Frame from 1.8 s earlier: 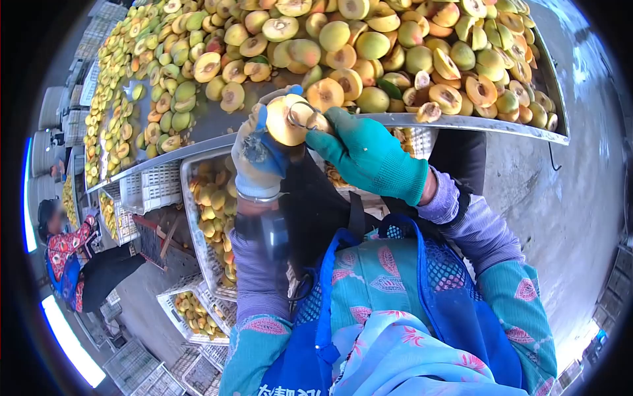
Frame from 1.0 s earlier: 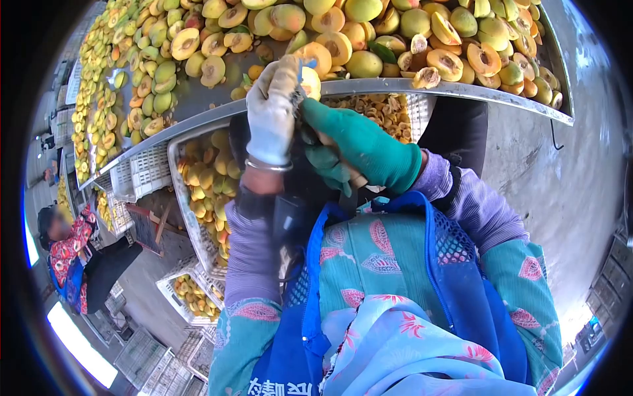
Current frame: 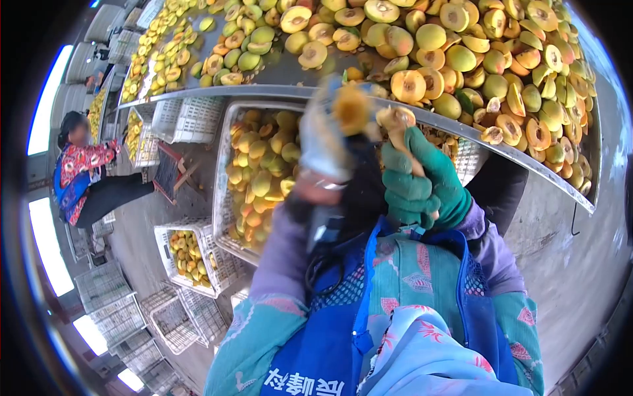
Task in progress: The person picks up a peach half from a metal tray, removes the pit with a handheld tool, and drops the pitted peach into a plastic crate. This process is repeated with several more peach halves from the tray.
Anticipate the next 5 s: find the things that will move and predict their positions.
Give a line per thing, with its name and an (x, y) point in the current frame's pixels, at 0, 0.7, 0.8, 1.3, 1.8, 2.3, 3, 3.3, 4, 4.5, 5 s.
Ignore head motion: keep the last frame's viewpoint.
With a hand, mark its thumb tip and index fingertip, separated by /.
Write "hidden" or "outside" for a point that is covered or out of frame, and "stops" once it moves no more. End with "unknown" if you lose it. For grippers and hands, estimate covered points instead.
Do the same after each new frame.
wooden-handled pitting tool: (403, 142) (382, 93) (392, 95) (399, 117) (386, 140) (425, 182) (405, 106) (402, 108) (407, 150) (384, 83) (407, 107)
yellow peach half: (313, 54) (368, 80) (377, 87) (399, 100) (382, 109) hidden hidden hidden hidden hidden hidden
yellow peach half: (296, 19) (296, 19) (296, 19) (296, 19) (296, 19) (296, 19) (296, 19) (296, 19) (296, 19) (365, 73) (401, 93)
left hand: (325, 83)/(349, 85) (362, 57)/(367, 54) (366, 61)/(378, 61) (399, 66)/(405, 75) (369, 72)/(393, 87) (307, 101)/(296, 99) (393, 73)/(393, 61) (390, 63)/(396, 64) (302, 60)/(286, 55) (339, 49)/(362, 50) (372, 63)/(397, 68)
right hand: (416, 130)/(411, 162) (384, 104)/(390, 108) (390, 104)/(395, 110) (389, 124)/(387, 120) (391, 127)/(383, 157) (420, 147)/(409, 168) (401, 115)/(403, 113) (394, 116)/(395, 114) (407, 125)/(399, 153) (385, 97)/(395, 99) (406, 118)/(406, 119)

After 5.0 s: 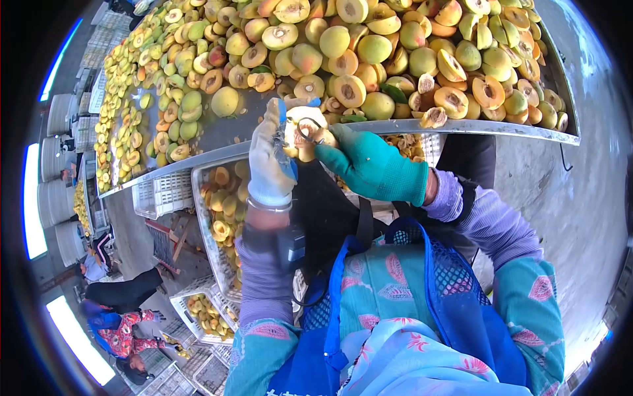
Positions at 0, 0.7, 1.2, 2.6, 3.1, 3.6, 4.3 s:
wooden-handled pitting tool: (321, 136) (341, 179) (342, 166) (310, 116) (314, 136) (319, 146) (334, 175)
yellow peach half: (304, 130) (332, 124) (341, 117) hidden hidden hidden hidden
yellow-green peach half: (225, 101) (225, 101) (225, 101) (283, 119) (289, 133) (312, 124) (325, 119)
left hand: (269, 110)/(298, 99) (311, 97)/(326, 101) (327, 92)/(341, 84) (244, 107)/(273, 88) (269, 111)/(293, 96) (285, 107)/(296, 98) (282, 104)/(309, 95)
right hand: (320, 150)/(327, 146) (331, 143)/(327, 180) (335, 135)/(330, 172) (306, 134)/(320, 130) (310, 146)/(318, 139) (313, 170)/(308, 153) (331, 141)/(325, 178)

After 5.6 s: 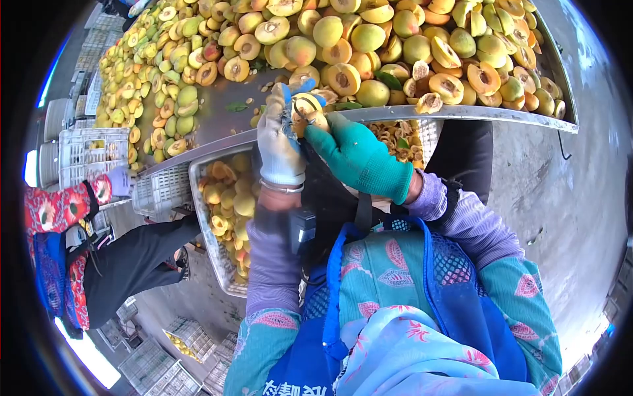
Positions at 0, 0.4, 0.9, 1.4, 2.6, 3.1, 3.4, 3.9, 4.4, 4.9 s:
wooden-handled pitting tool: (315, 119) (323, 120) (333, 158) (346, 161) (318, 120) (318, 132) (313, 151) (356, 148) (319, 116) (328, 123)
orange peach half: (306, 110) (312, 107) (329, 116) hidden hidden hidden hidden hidden hidden hidden
yellow peach half: (304, 77) (304, 77) (304, 77) (304, 77) (310, 105) (322, 106) (317, 101) hidden hidden hidden
pale yellow peach half: (272, 29) (272, 29) (272, 29) (272, 29) (272, 29) (272, 29) (272, 29) (272, 29) (297, 107) (311, 116)
left hand: (268, 93)/(302, 84) (294, 82)/(311, 76) (308, 81)/(336, 92) (229, 167)/(226, 167) (285, 81)/(304, 79) (298, 76)/(323, 85) (273, 98)/(290, 88) (293, 64)/(266, 63) (280, 103)/(291, 86) (294, 106)/(306, 91)
right hand: (311, 131)/(325, 131) (317, 130)/(327, 133) (329, 127)/(325, 161) (337, 142)/(336, 173) (310, 134)/(319, 133) (315, 126)/(312, 162) (313, 128)/(315, 162) (346, 126)/(346, 157) (317, 129)/(325, 126) (324, 136)/(326, 127)

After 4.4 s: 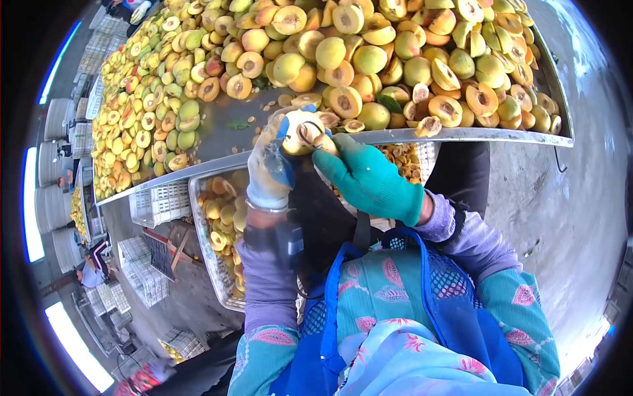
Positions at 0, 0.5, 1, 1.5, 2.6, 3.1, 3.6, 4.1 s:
wooden-handled pitting tool: (322, 142) (331, 148) (336, 156) (340, 180) (362, 175) (325, 137) (328, 155) (326, 140)
pale yellow peach half: (301, 132) (314, 140) (333, 138) (342, 139) hidden hidden hidden hidden
yellow-green peach half: (288, 67) (288, 67) (288, 67) (288, 67) hidden (307, 127) (326, 133) (318, 102)
left hand: (284, 128)/(295, 109) (298, 130)/(309, 115) (312, 115)/(328, 117) (321, 108)/(349, 120) (289, 72)/(284, 49) (274, 109)/(304, 102) (307, 108)/(319, 108) (304, 102)/(312, 98)
right hand: (321, 156)/(328, 151) (328, 162)/(329, 151) (330, 162)/(328, 171) (336, 159)/(338, 192) (355, 152)/(348, 174) (321, 150)/(331, 150) (319, 163)/(316, 158) (316, 156)/(311, 168)

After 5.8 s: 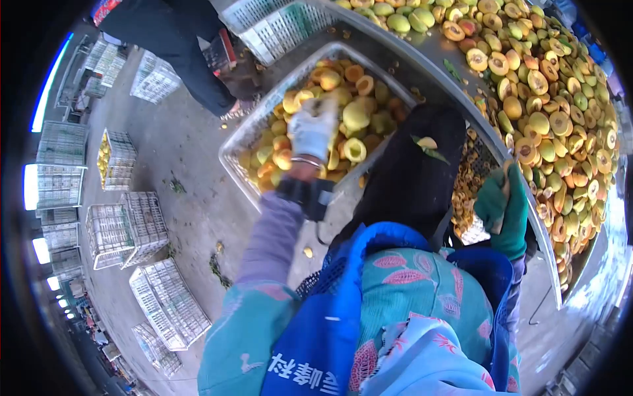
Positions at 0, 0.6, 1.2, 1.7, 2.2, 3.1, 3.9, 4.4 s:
wooden-handled pitting tool: (507, 180) (471, 159) (456, 159) (527, 180) (543, 189) (529, 139) (520, 171) (538, 181)
yellow peach half: hidden hidden hidden hidden hidden (513, 117) (529, 164) (539, 172)
left hand: (340, 111)/(331, 105) (307, 238)/(312, 250) (343, 239)/(342, 237) (355, 241)/(346, 244) (311, 228)/(299, 228) (522, 104)/(521, 103) (539, 147)/(535, 152) (546, 151)/(547, 159)
right hand: (517, 162)/(502, 179) (475, 116)/(468, 132) (455, 115)/(448, 134) (534, 158)/(522, 171) (545, 182)/(532, 186) (529, 149)/(524, 152) (523, 173)/(506, 170) (543, 179)/(539, 188)

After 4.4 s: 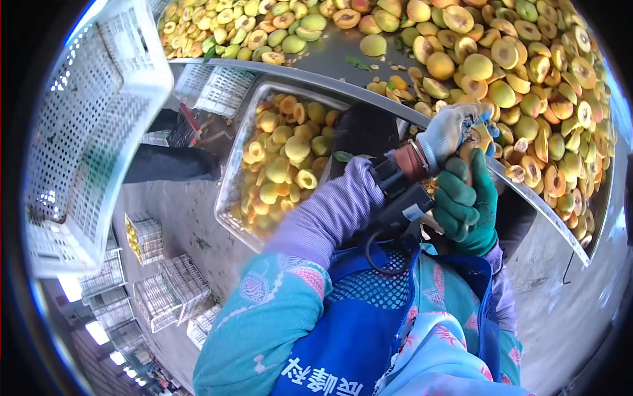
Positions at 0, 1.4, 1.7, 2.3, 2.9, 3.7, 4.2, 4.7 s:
wooden-handled pitting tool: (465, 158) (475, 135) (461, 144) (453, 140) (460, 143) (475, 136) (451, 121) (456, 114)
yellow-green peach half: (373, 45) (442, 130) (440, 122) (455, 129) (470, 124) hidden hidden hidden
left hand: (478, 107)/(489, 114) (447, 105)/(450, 100) (440, 94)/(455, 102) (461, 98)/(463, 102) (467, 91)/(482, 114) (387, 33)/(382, 28) (432, 71)/(451, 78) (436, 91)/(451, 94)
right hand: (477, 150)/(464, 170) (457, 139)/(469, 139) (452, 154)/(454, 147) (446, 147)/(434, 149) (471, 136)/(463, 159) (471, 139)/(456, 155) (449, 129)/(446, 131) (440, 131)/(458, 112)

